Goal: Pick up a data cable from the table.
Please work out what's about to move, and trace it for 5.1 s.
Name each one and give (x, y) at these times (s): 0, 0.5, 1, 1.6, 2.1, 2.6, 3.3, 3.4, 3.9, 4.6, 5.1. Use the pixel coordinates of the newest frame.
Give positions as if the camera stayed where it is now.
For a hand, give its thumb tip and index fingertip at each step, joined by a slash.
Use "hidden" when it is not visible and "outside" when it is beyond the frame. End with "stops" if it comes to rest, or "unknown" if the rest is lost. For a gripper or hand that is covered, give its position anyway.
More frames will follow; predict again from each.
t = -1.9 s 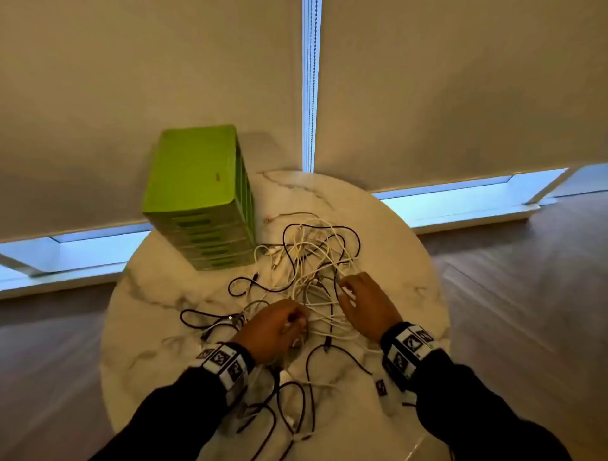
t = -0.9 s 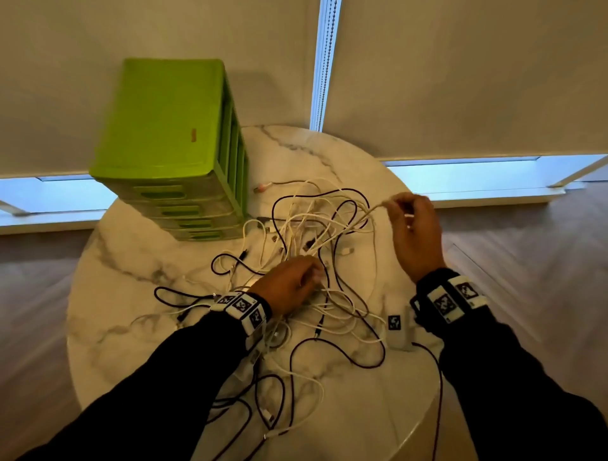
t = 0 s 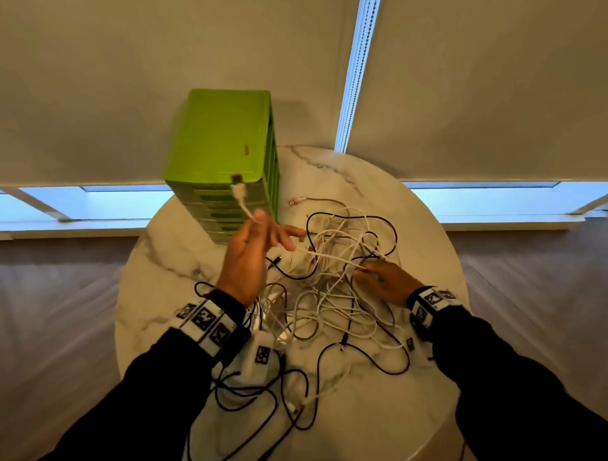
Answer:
white data cable: (318, 254) (322, 263) (308, 265) (301, 278) (291, 253) (431, 292) (378, 353) (405, 320) (335, 346) (358, 332) (371, 329)
black data cable: (351, 346) (351, 346) (351, 346) (351, 346) (351, 346) (351, 346) (351, 346) (351, 346) (351, 346) (351, 346) (370, 316)
left hand: (258, 213)/(281, 241) (308, 248)/(332, 263) (246, 222)/(253, 252) (300, 249)/(319, 274) (275, 226)/(290, 231) (398, 262)/(403, 280) (387, 319)/(409, 340) (366, 301)/(393, 316) (337, 269)/(363, 273) (342, 268)/(354, 277) (355, 259)/(360, 268)
right hand: (355, 274)/(358, 282) (319, 274)/(320, 286) (361, 274)/(360, 277) (300, 285)/(295, 293) (366, 303)/(367, 300) (457, 327)/(442, 330) (368, 376)/(368, 367) (408, 368)/(401, 374) (351, 390)/(348, 347) (393, 319)/(385, 303) (413, 286)/(409, 279)

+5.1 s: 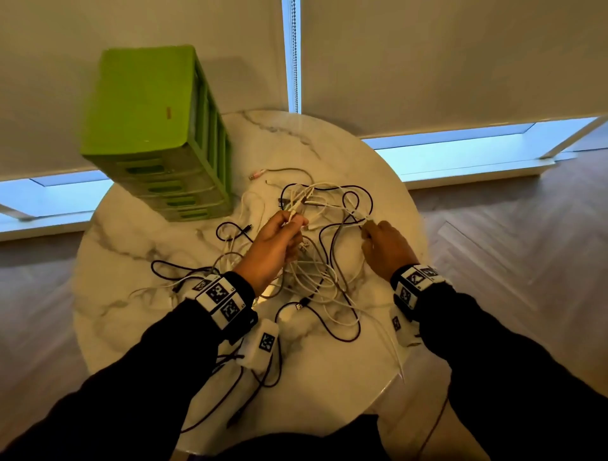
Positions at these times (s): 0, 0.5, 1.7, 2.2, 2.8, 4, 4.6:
white data cable: (318, 285) (309, 297) (253, 281) (246, 293) (234, 277) (231, 301) (225, 334)
black data cable: (333, 276) (339, 280) (259, 201) (245, 242) (232, 254) (233, 256) (230, 271)
left hand: (298, 218)/(304, 226) (293, 227)/(282, 235) (176, 162)/(188, 172) (215, 201)/(219, 215) (231, 220)/(243, 241) (136, 196)/(159, 224) (202, 219)/(233, 252)
right hand: (369, 240)/(366, 235) (340, 204)/(332, 193) (291, 232)/(288, 231) (250, 257)/(260, 267) (234, 264)/(241, 274) (269, 263)/(279, 285) (236, 244)/(249, 258)

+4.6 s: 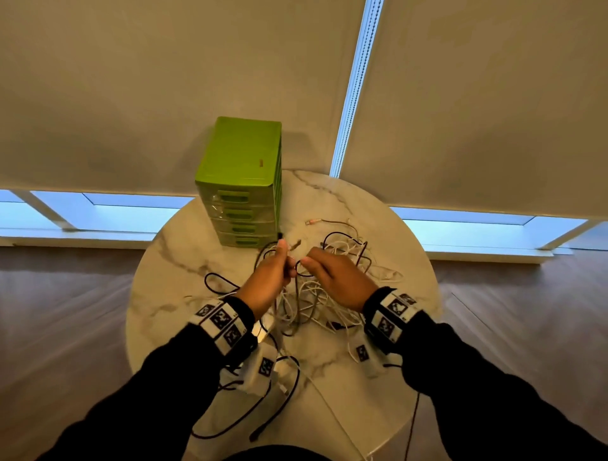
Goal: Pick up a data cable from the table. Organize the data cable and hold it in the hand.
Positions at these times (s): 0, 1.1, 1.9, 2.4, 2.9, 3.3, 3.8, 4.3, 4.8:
white data cable: (282, 333) (323, 356) (335, 394) (356, 398) (334, 381) (343, 383) (278, 319) (312, 342) (318, 349)
black data cable: (296, 280) (310, 269) (400, 319) (351, 316) (379, 284) (327, 320) (327, 281) (325, 357) (327, 361)
black data cable: (347, 238) (347, 238) (347, 238) (347, 238) (347, 238) (347, 238) (347, 238) (347, 238) (380, 261)
left hand: (282, 238)/(298, 267) (311, 241)/(308, 243) (374, 280)/(375, 299) (366, 281)/(376, 305) (334, 262)/(344, 283) (342, 266)/(331, 279) (296, 237)/(297, 250) (316, 272)/(301, 268) (318, 288)/(310, 287)
right hand: (303, 261)/(310, 273) (311, 297)/(313, 285) (439, 333)/(432, 327) (342, 353)/(340, 332) (402, 316)/(399, 326) (300, 346)/(305, 311) (344, 286)/(347, 305) (343, 322)/(345, 331) (342, 327)/(345, 325)

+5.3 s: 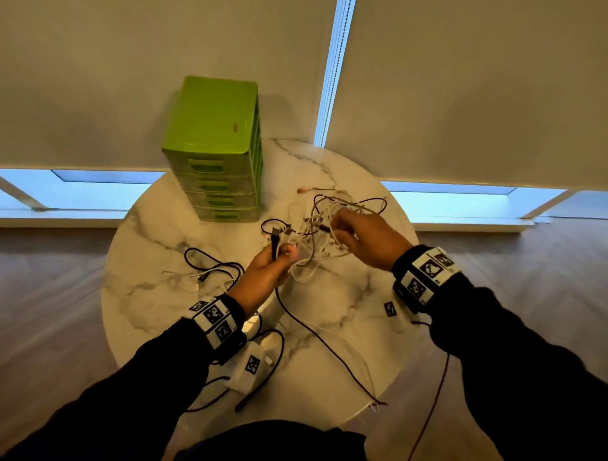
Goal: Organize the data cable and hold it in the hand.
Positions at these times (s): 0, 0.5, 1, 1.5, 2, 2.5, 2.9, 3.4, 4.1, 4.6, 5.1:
white data cable: (309, 323) (295, 342) (289, 321) (292, 314) (264, 307) (269, 321) (256, 292) (245, 314) (257, 297) (251, 308) (252, 319)
black data cable: (315, 335) (304, 355) (296, 334) (295, 325) (276, 328) (279, 346) (271, 322) (251, 347) (275, 325) (260, 338) (264, 358)
black data cable: (351, 209) (344, 251) (323, 242) (294, 252) (284, 256) (280, 242) (280, 253) (275, 261) (283, 244) (280, 251) (290, 265)
left hand: (295, 254)/(295, 257) (291, 274)/(291, 284) (287, 241)/(294, 248) (280, 222)/(286, 236) (182, 178)/(204, 199) (258, 233)/(279, 254) (214, 192)/(227, 216) (203, 189)/(223, 204) (243, 204)/(250, 207) (233, 194)/(235, 206) (258, 214)/(254, 225)
right hand: (335, 232)/(336, 231) (316, 278)/(303, 272) (288, 264)/(294, 257) (288, 262)/(285, 276) (316, 280)/(324, 292) (283, 252)/(283, 264) (304, 274)/(310, 286) (317, 252)/(321, 265) (303, 270)/(308, 279) (314, 281)/(317, 262) (298, 306)/(313, 324)

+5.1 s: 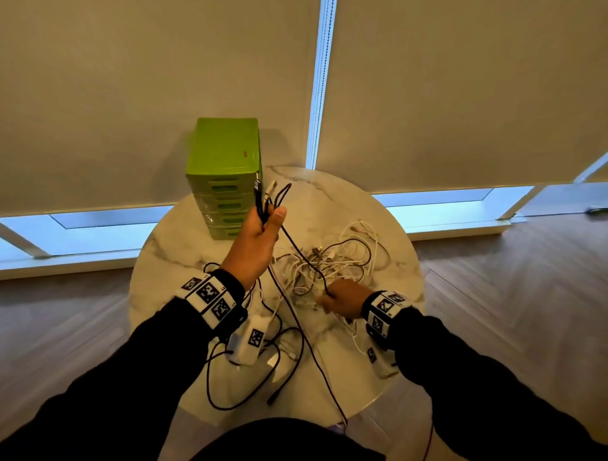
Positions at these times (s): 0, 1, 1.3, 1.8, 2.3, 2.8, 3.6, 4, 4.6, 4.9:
white data cable: (285, 295) (298, 305) (335, 279) (371, 333) (358, 312) (331, 282) (318, 249) (314, 229) (313, 238) (310, 241)
black data cable: (299, 325) (298, 324) (335, 328) (367, 346) (363, 330) (334, 284) (318, 251) (313, 233) (313, 242) (311, 245)
black data cable: (306, 259) (332, 222) (381, 286) (388, 287) (390, 296) (337, 285) (322, 261) (317, 237) (319, 249) (318, 245)
left hand: (283, 207)/(279, 218) (305, 206)/(315, 219) (344, 207)/(356, 222) (381, 247)/(388, 262) (362, 226)/(360, 239) (318, 206)/(312, 227) (318, 205)/(328, 224) (304, 199)/(334, 216) (300, 200)/(305, 193) (298, 201)/(310, 199)
right hand: (316, 297)/(330, 312) (339, 246)/(339, 257) (438, 295)/(441, 304) (374, 306)/(370, 304) (415, 329)/(416, 305) (335, 307)/(364, 325) (306, 258)/(303, 245) (321, 235)/(315, 254) (323, 246)/(318, 266) (322, 246)/(313, 265)

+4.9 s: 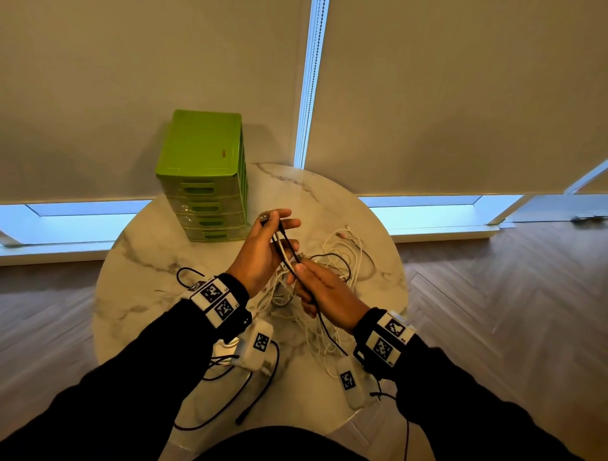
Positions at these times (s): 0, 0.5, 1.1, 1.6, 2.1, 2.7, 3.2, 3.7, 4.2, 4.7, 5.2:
white data cable: (286, 257) (286, 264) (313, 287) (323, 297) (325, 304) (294, 310) (272, 323) (253, 301) (235, 330) (252, 304) (232, 344)
black data cable: (288, 261) (290, 259) (327, 319) (333, 315) (334, 318) (302, 328) (282, 341) (270, 324) (242, 355) (263, 336) (244, 362)
black data cable: (295, 261) (295, 264) (348, 299) (354, 290) (345, 293) (321, 306) (303, 318) (274, 318) (275, 313) (282, 326) (257, 342)
pale cable with pink plug: (359, 246) (359, 246) (352, 246) (349, 246) (312, 240) (287, 243) (281, 237) (258, 280) (264, 253) (252, 268) (274, 245)
left hand: (275, 212)/(289, 209) (281, 216)/(281, 217) (296, 217)/(296, 227) (321, 234)/(312, 247) (301, 237)/(295, 244) (280, 230)/(278, 239) (262, 242)/(256, 249) (206, 225)/(222, 247) (203, 217)/(217, 245) (203, 211)/(217, 233) (191, 202)/(195, 213)
right hand: (298, 264)/(289, 283) (295, 273)/(296, 289) (348, 228)/(345, 236) (362, 260)/(360, 253) (325, 240)/(322, 244) (301, 253)/(289, 246) (287, 254)/(280, 246) (274, 292)/(282, 308) (299, 246)/(306, 260) (268, 284)/(274, 302) (305, 249)/(315, 263)

